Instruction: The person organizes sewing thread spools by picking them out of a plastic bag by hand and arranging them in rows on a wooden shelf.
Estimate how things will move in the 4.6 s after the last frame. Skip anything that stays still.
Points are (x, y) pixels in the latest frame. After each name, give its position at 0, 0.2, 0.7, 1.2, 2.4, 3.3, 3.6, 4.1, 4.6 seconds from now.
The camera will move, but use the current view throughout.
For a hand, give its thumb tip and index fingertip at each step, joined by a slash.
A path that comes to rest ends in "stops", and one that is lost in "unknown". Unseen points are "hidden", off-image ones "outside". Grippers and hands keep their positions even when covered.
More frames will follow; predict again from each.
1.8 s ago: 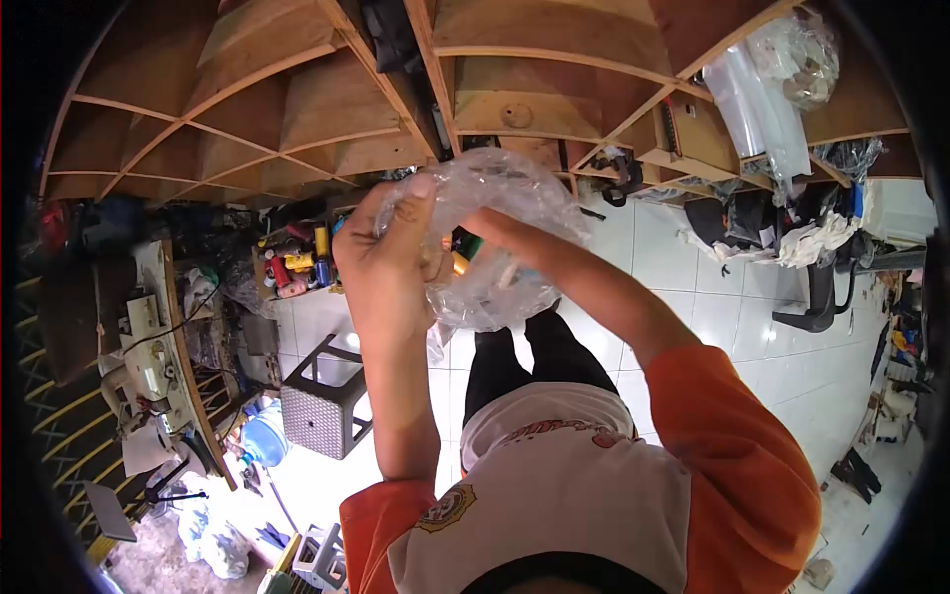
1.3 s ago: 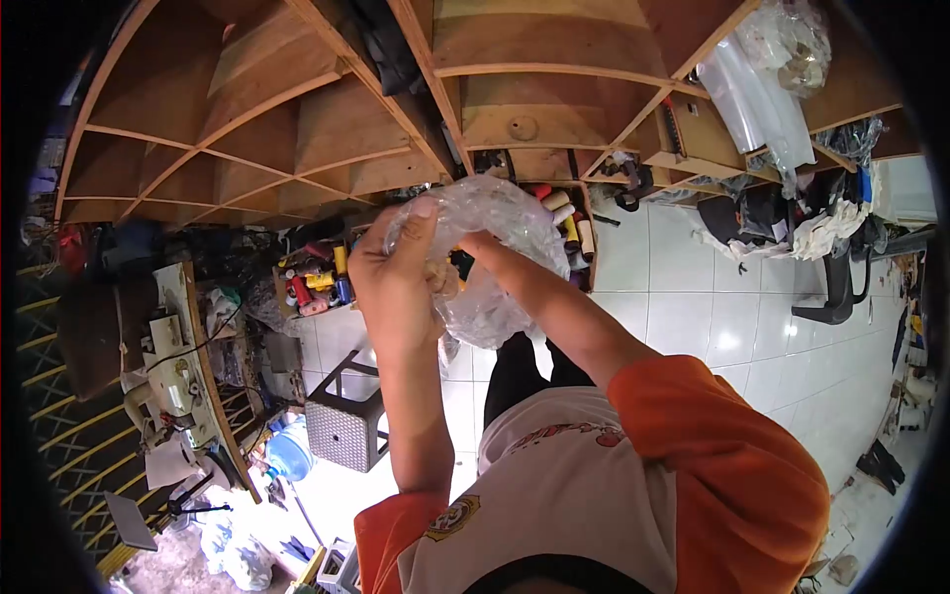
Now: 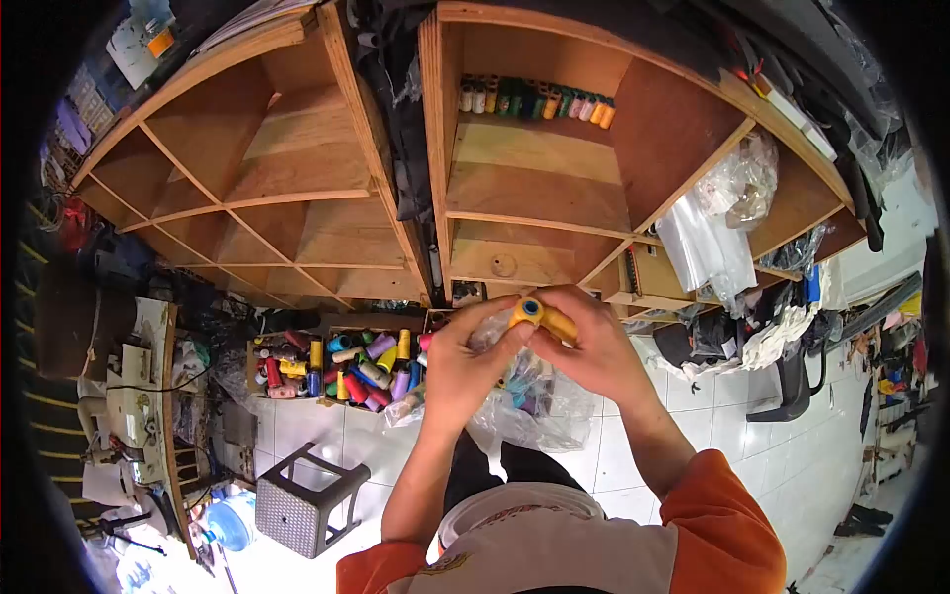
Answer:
clear plastic bag of thread spools: (534, 395) (532, 390) (559, 450) (589, 486) (599, 499) (589, 484) (588, 488) (576, 491) (570, 486)
yellow thread spool with blue core: (558, 322) (540, 307) (589, 409) (613, 465) (597, 464) (594, 465) (592, 457) (593, 471) (576, 474)
yellow thread spool with red label: (525, 312) (501, 308) (508, 388) (529, 456) (538, 465) (548, 464) (544, 468) (540, 461) (531, 466)
left hand: (523, 325)/(512, 301) (516, 320)/(502, 308) (495, 345)/(512, 350) (550, 415)/(549, 415) (540, 428)/(553, 408) (562, 440)/(552, 419) (559, 444)/(546, 419) (554, 434)/(541, 410) (544, 444)/(529, 417)
right hand: (534, 338)/(540, 302) (520, 328)/(516, 290) (583, 385)/(538, 325) (585, 434)/(570, 396) (605, 439)/(582, 412) (591, 412)/(580, 399) (585, 396)/(565, 392) (580, 455)/(584, 408) (576, 424)/(550, 408)

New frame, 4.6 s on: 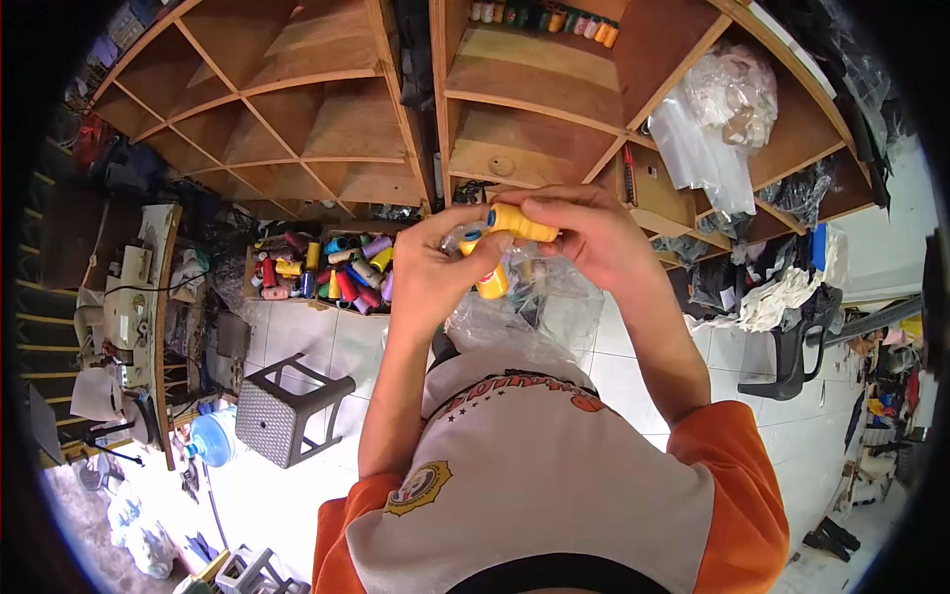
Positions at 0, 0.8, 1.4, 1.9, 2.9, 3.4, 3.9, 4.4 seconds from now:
clear plastic bag of thread spools: (531, 306) (532, 303) (518, 283) (497, 232) (466, 210) (467, 200) (499, 203) (488, 219)
yellow thread spool with blue core: (522, 224) (530, 235) (511, 197) (574, 28) (565, 24) stops
yellow thread spool with red label: (488, 272) (484, 280) (485, 244) (480, 214) (443, 199) (465, 164) (525, 113) (581, 32)
left hand: (502, 240)/(489, 216) (505, 254)/(500, 223) (503, 227)/(498, 205) (475, 189)/(477, 200) (435, 180)/(439, 194) (459, 148)/(457, 161) (471, 173)/(458, 154) (460, 190)/(462, 186)
right hand: (533, 207)/(509, 200) (555, 173)/(523, 201) (524, 223)/(517, 175) (573, 30)/(582, 28) (565, 30)/(579, 27) (462, 180)/(474, 166) (537, 127)/(525, 121) (575, 39)/(582, 41)

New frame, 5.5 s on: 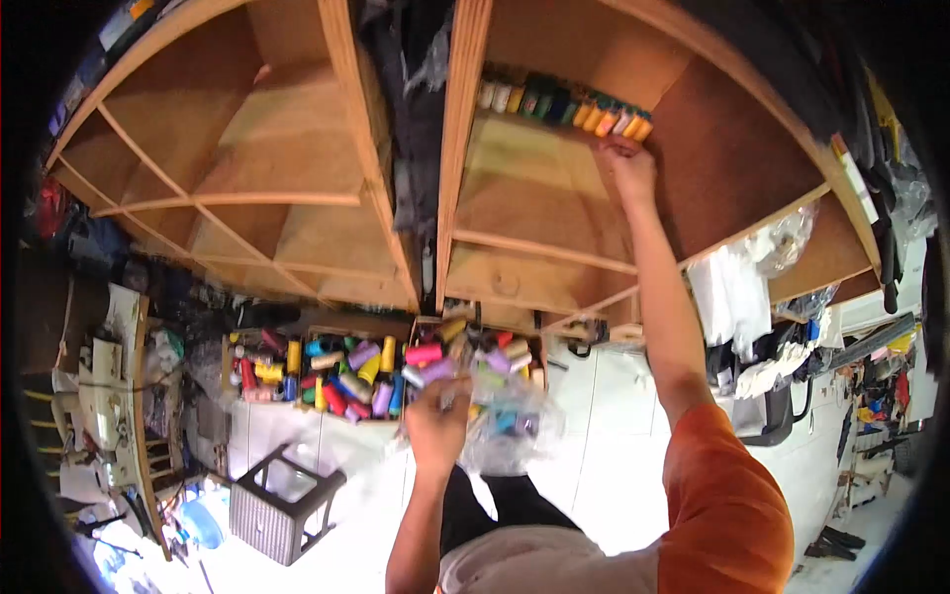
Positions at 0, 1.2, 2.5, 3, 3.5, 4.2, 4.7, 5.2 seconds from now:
clear plastic bag of thread spools: (508, 425) (531, 509) (525, 478) (502, 431) (481, 410) (484, 411) (484, 410) (475, 413)
pair of yellow-orange thread spools: hidden hidden (629, 410) (632, 148) (623, 132) stops
left hand: (464, 392)/(461, 383) (468, 473)/(463, 461) (456, 419)/(461, 411) (438, 384)/(442, 380) (423, 368)/(426, 365) (425, 371)/(426, 366) (424, 373)/(426, 368) (416, 373)/(419, 371)
right hand: (605, 144)/(608, 143) (440, 446)/(428, 443) (622, 415)/(627, 355) (626, 137)/(642, 138) (611, 127)/(629, 128) (624, 142)/(634, 136) (629, 137)/(641, 135) (627, 141)/(632, 143)

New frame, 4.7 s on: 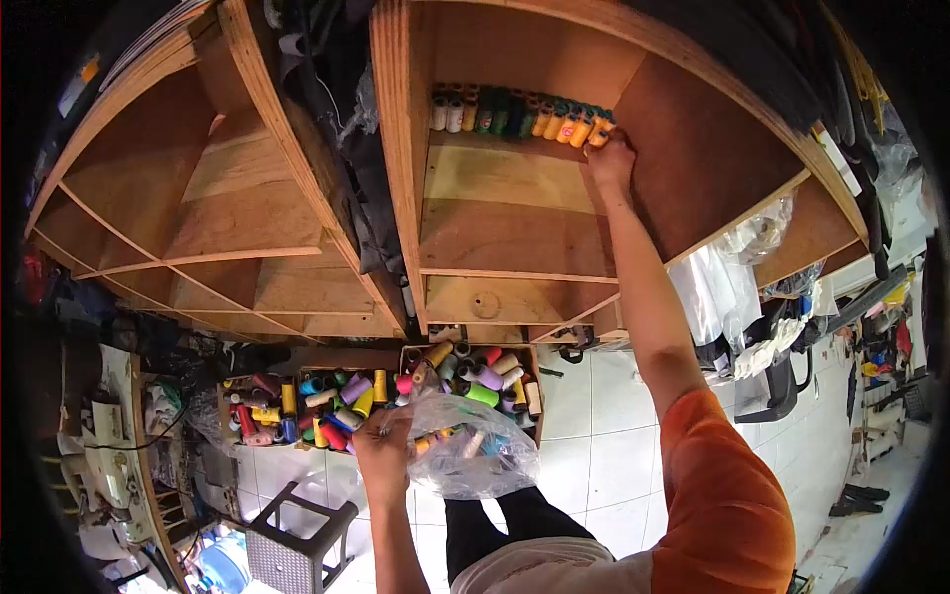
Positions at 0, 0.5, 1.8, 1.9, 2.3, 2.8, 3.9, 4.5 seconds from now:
clear plastic bag of thread spools: (472, 445) (464, 448) (489, 481) (498, 494) (501, 520) (500, 527) (503, 475) (474, 443)
yellow-orange thread spool: hidden hidden hidden hidden hidden hidden (556, 475) (615, 130)
yellow thread spool: hidden hidden hidden hidden hidden hidden (508, 471) (603, 141)
left hand: (408, 416)/(409, 411) (401, 417)/(403, 413) (419, 447)/(421, 440) (425, 463)/(425, 453) (435, 493)/(437, 480) (451, 504)/(454, 494) (432, 430)/(434, 427) (414, 411)/(417, 408)
right hand: (592, 141)/(604, 137) (591, 145)/(596, 146) (438, 455)/(418, 447) (433, 435)/(413, 423) (434, 435)/(414, 421) (410, 455)/(390, 438) (539, 487)/(529, 457) (607, 135)/(615, 135)

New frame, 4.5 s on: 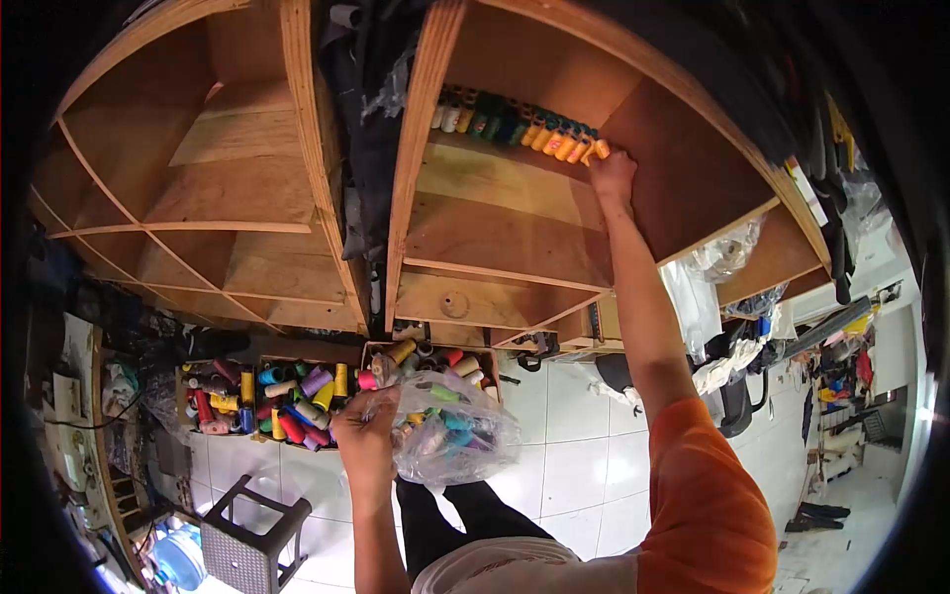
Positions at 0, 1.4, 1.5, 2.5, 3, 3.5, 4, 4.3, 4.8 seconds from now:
clear plastic bag of thread spools: (453, 431) (448, 430) (447, 431) (432, 444) (427, 449) (419, 478) (453, 540) (452, 561) (436, 562)
yellow thread spool: (588, 157) (579, 169) (579, 169) (444, 118) (437, 121) hidden hidden hidden hidden
dark green thread spools: hidden hidden hidden hidden hidden (384, 460) (384, 460) (406, 527) (391, 525)
left hand: (394, 396)/(397, 394) (385, 401)/(388, 399) (384, 400)/(387, 398) (363, 418)/(366, 415) (357, 420)/(360, 416) (350, 442)/(359, 444) (402, 520)/(406, 513) (395, 548)/(396, 536) (374, 547)/(371, 536)
right hand: (592, 152)/(600, 153) (573, 174)/(582, 169) (573, 174)/(583, 168) (442, 124)/(452, 120) (445, 135)/(452, 128) (419, 488)/(392, 478) (386, 458)/(372, 441) (396, 493)/(378, 474) (406, 523)/(396, 515)

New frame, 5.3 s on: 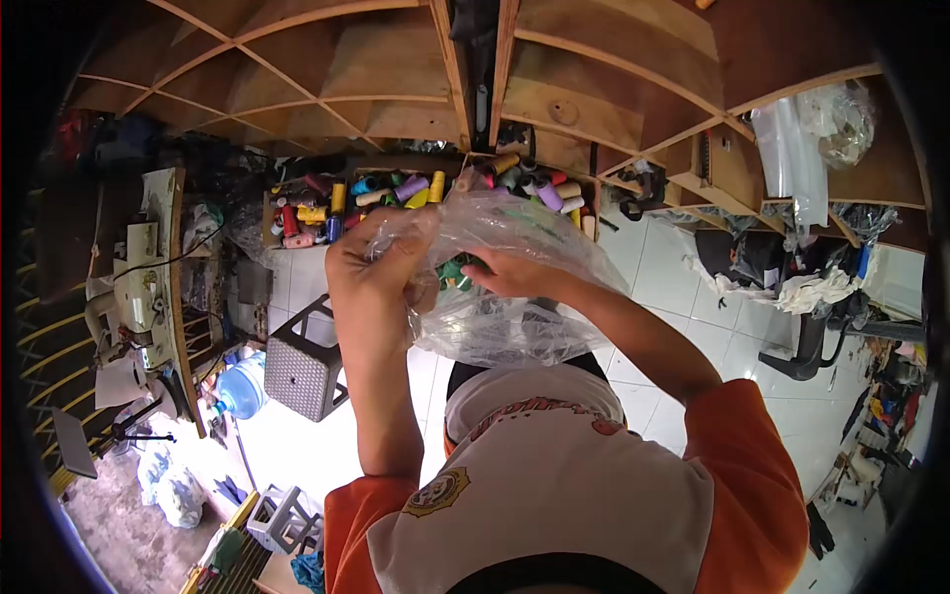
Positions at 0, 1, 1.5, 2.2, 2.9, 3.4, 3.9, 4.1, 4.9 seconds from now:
clear plastic bag of thread spools: (508, 279) (513, 202) (486, 194) (493, 204) (489, 212) (487, 213) (520, 251) (532, 275) (554, 331)
dark green thread spools: (456, 270) outside outside outside outside outside hidden hidden hidden
left hand: (425, 224)/(431, 221) (424, 163)/(430, 165) (388, 164)/(395, 168) (394, 174)/(399, 174) (391, 186)/(395, 183) (387, 182)/(392, 183) (429, 208)/(436, 200) (456, 232)/(461, 223) (496, 275)/(500, 263)
right hand: (466, 271)/(452, 247) outside outside outside outside outside (473, 232)/(463, 207) (470, 228)/(463, 199) (486, 246)/(477, 213)

